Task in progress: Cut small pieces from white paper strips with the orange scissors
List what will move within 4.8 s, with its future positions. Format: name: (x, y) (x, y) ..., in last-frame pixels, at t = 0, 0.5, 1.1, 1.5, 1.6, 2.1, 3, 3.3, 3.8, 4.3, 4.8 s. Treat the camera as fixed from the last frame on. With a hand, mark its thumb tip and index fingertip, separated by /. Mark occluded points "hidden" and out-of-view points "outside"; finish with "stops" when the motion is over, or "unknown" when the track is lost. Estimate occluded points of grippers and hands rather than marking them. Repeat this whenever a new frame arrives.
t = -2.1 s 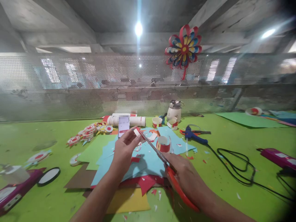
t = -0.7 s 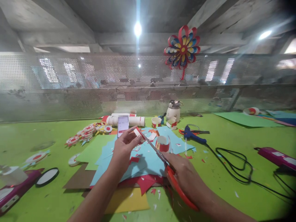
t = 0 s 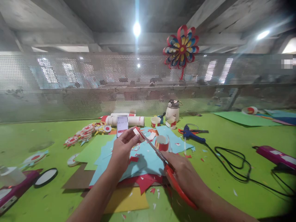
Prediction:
right hand: (167, 166)/(157, 156) (166, 166)/(155, 158) (167, 167)/(156, 156) (166, 166)/(156, 160) (166, 166)/(155, 159) (167, 167)/(158, 162) (169, 167)/(157, 158) (168, 167)/(158, 162) (168, 167)/(157, 156) (167, 166)/(157, 159) (167, 166)/(156, 159)

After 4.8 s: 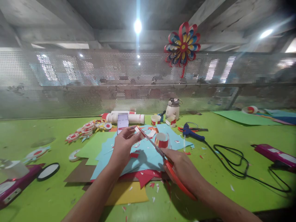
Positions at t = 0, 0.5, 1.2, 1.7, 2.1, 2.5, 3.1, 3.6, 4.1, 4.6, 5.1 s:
right hand: (166, 161)/(156, 155) (167, 162)/(157, 158) (167, 163)/(158, 158) (168, 163)/(158, 158) (167, 163)/(157, 153) (168, 163)/(156, 155) (167, 163)/(157, 155) (168, 164)/(156, 155) (165, 164)/(158, 161) (167, 165)/(158, 161) (167, 162)/(157, 157)

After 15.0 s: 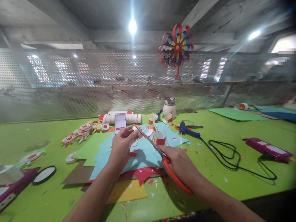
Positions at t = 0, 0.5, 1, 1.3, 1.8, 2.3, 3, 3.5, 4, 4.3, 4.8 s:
orange-handled scissors: (163, 157) (163, 157) (163, 157) (163, 156) (163, 156) (168, 153) (166, 155) (166, 154) (167, 155) (167, 155) (169, 148)
left hand: (138, 131)/(135, 127) (138, 131)/(135, 127) (138, 131)/(134, 126) (138, 132)/(134, 126) (140, 132)/(136, 127) (140, 132)/(135, 126) (141, 133)/(138, 127) (142, 134)/(139, 127) (143, 134)/(142, 128) (143, 134)/(141, 128) (143, 135)/(138, 125)
right hand: (166, 158)/(155, 151) (166, 158)/(156, 152) (166, 159)/(157, 148) (166, 159)/(157, 149) (167, 158)/(157, 148) (168, 154)/(159, 146) (168, 156)/(158, 145) (170, 155)/(160, 144) (172, 155)/(161, 146) (171, 155)/(161, 147) (171, 149)/(162, 143)

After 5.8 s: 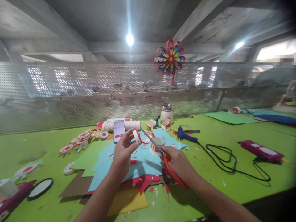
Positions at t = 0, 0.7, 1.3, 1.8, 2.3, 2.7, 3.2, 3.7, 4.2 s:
red and white paper cup base: (137, 136) (140, 136) (132, 136) (130, 137) (135, 136) (133, 143) (138, 142) (145, 142) (143, 141)
left hand: (141, 141)/(136, 129) (137, 140)/(135, 128) (126, 135)/(130, 134) (125, 136)/(127, 136) (136, 138)/(133, 130) (130, 135)/(138, 137) (144, 147)/(136, 133) (149, 146)/(149, 140) (141, 139)/(142, 135)
right hand: (165, 158)/(157, 150) (165, 158)/(157, 151) (162, 158)/(156, 154) (161, 160)/(156, 157) (161, 160)/(156, 156) (161, 156)/(158, 150) (161, 158)/(158, 151) (160, 157)/(158, 150) (162, 157)/(160, 147)

